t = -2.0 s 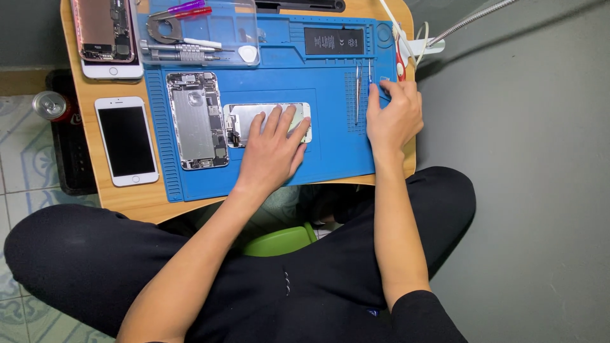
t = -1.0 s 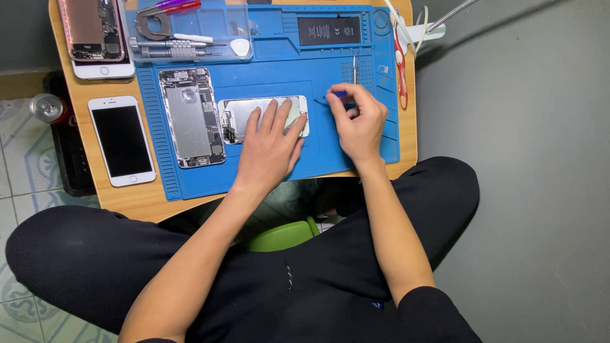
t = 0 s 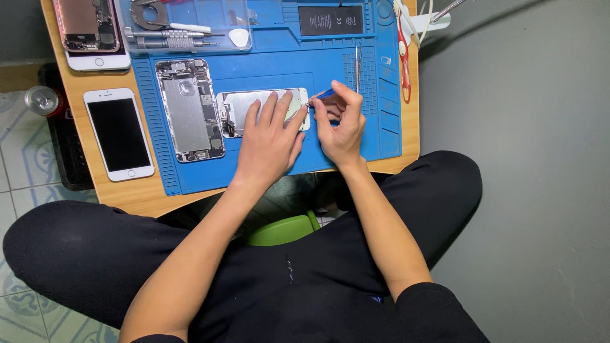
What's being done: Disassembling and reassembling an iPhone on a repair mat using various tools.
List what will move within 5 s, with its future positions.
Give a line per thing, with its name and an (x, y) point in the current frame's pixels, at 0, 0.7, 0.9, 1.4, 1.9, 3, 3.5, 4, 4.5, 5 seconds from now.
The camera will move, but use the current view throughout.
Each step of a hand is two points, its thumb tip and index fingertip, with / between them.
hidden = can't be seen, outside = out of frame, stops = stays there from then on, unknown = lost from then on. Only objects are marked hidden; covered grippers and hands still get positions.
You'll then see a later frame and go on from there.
small blue screwdriver: (325, 94) (322, 95) (317, 96) (313, 96) (312, 96) (309, 98) (346, 87) (382, 59) (376, 60) (371, 66)
left hand: (302, 131)/(304, 110) (301, 130)/(303, 109) (302, 130)/(304, 108) (302, 130)/(303, 109) (302, 130)/(304, 108) (303, 130)/(303, 109) (303, 131)/(302, 107) (301, 132)/(301, 102) (301, 134)/(303, 110) (247, 118)/(225, 88)
right hand: (318, 100)/(334, 82) (315, 101)/(329, 84) (311, 100)/(319, 84) (313, 90)/(310, 87) (311, 90)/(312, 89) (309, 91)/(307, 94) (345, 80)/(360, 63) (388, 62)/(391, 66) (377, 72)/(379, 71) (296, 130)/(295, 89)

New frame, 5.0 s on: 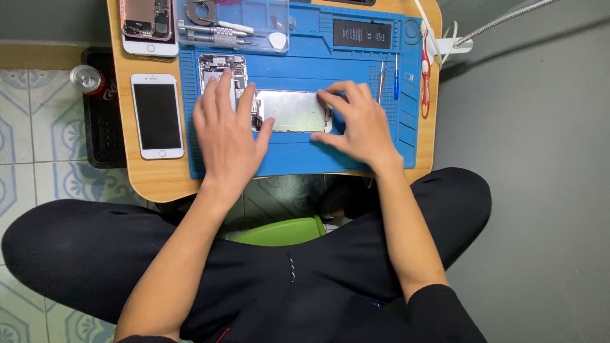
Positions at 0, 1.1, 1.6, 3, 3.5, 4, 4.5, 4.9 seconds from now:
iPhone display assembly: (293, 111) (355, 109) (348, 107) stops
opened iPhone housing: (223, 100) (249, 107) (264, 109) (300, 109) (298, 112) (300, 111) stops
tiny silver SIM tray: (409, 76) (409, 76) (407, 76) (329, 125) (326, 125) (327, 123) (327, 129) hidden
left hand: (270, 119)/(253, 88) (273, 140)/(253, 99) (277, 144)/(258, 91) (320, 155)/(283, 96) (320, 153)/(283, 97) (319, 154)/(285, 97) (315, 158)/(290, 101) (316, 164)/(290, 102)
right hand: (315, 135)/(319, 95) (347, 119)/(374, 107) (408, 75)/(415, 76) (331, 122)/(328, 114) (329, 122)/(328, 117) (326, 124)/(337, 114) (326, 130)/(339, 111) (327, 128)/(325, 122)

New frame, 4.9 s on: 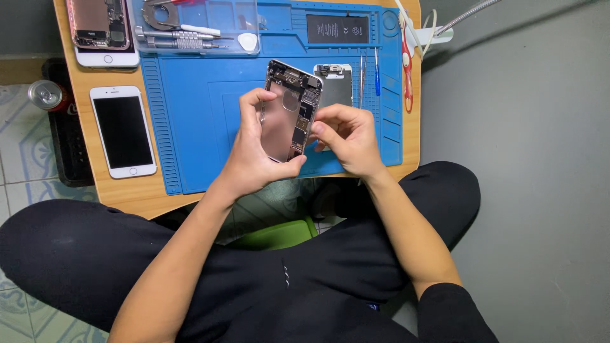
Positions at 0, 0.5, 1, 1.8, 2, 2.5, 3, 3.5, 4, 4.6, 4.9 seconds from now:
opened iPhone housing: (288, 113) (269, 121) (271, 122) (270, 121) (269, 121) (272, 123) stops
black phone battery: (337, 29) (337, 29) (337, 29) (332, 28) (332, 29) (331, 32) (342, 40) (279, 114) (271, 125) (269, 130) (269, 131)
left hand: (305, 162)/(274, 101) (289, 143)/(251, 96) (288, 144)/(256, 96) (276, 139)/(262, 106) (277, 139)/(262, 106) (275, 138)/(260, 105) (270, 138)/(255, 96) (263, 97)/(252, 78) (257, 111)/(255, 88) (255, 118)/(251, 98) (254, 121)/(250, 100)
right hand: (314, 125)/(312, 119) (366, 35)/(361, 31) (358, 28)/(371, 12) (354, 17)/(356, 13) (353, 12)/(360, 15) (361, 11)/(362, 10) (368, 35)/(366, 24) (294, 137)/(300, 104) (284, 138)/(287, 108) (285, 143)/(283, 119) (285, 144)/(282, 121)

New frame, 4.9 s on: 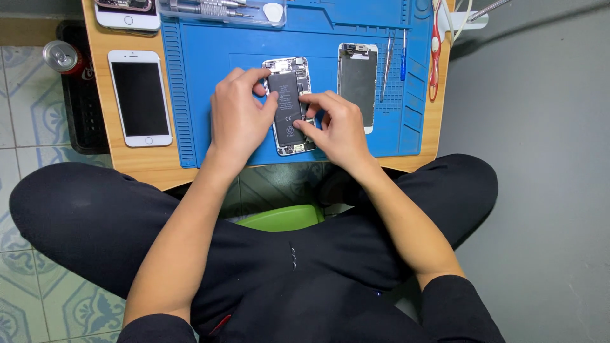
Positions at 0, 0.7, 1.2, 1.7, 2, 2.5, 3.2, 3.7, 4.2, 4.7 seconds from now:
iPhone display assembly: (356, 86) (356, 86) (352, 91) (351, 89) (362, 83) (338, 72) (281, 37) (299, 24) (298, 31) (298, 33)
left hand: (270, 97)/(268, 75) (278, 102)/(263, 65) (291, 90)/(281, 48) (294, 97)/(290, 59) (299, 105)/(293, 59) (314, 100)/(321, 87) (286, 71)/(285, 45) (289, 58)/(288, 41) (282, 60)/(285, 49) (283, 59)/(285, 49)
right hand: (300, 124)/(299, 100) (339, 84)/(354, 74) (337, 102)/(377, 82) (336, 108)/(378, 79) (375, 98)/(381, 85) (338, 52)/(357, 10) (311, 99)/(311, 89) (312, 81)/(311, 78) (307, 84)/(302, 77) (307, 85)/(304, 77)

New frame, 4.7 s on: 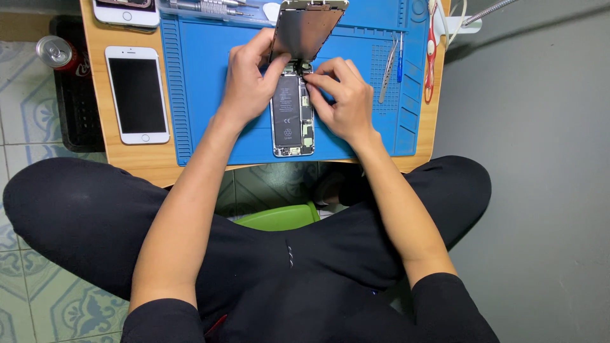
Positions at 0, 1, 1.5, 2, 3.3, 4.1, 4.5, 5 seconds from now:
left hand: (286, 58)/(289, 48) (285, 59)/(291, 43) (289, 61)/(291, 49) (287, 61)/(292, 48) (297, 70)/(292, 38) (298, 67)/(291, 40) (298, 66)/(290, 42) (296, 73)/(290, 40)
right hand: (309, 85)/(306, 77) (310, 85)/(308, 74) (309, 86)/(310, 76) (309, 87)/(309, 78) (310, 89)/(308, 73) (312, 88)/(311, 77) (312, 86)/(311, 66) (313, 87)/(311, 81)

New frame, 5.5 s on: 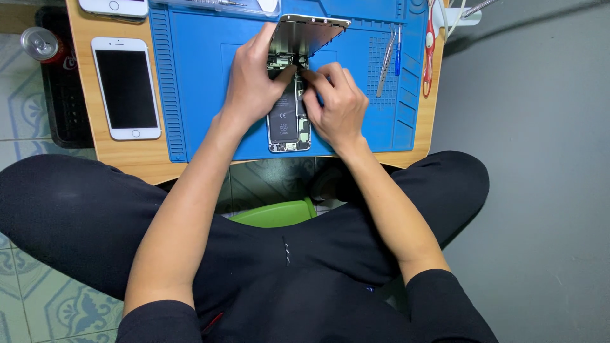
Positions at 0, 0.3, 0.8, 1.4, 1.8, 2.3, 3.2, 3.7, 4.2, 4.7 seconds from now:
right hand: (311, 84)/(307, 73) (310, 83)/(307, 73) (308, 85)/(305, 75) (307, 89)/(304, 71) (309, 75)/(307, 74) (311, 70)/(312, 65) (321, 68)/(323, 73) (321, 67)/(324, 71) (318, 69)/(325, 70) (314, 71)/(320, 69)

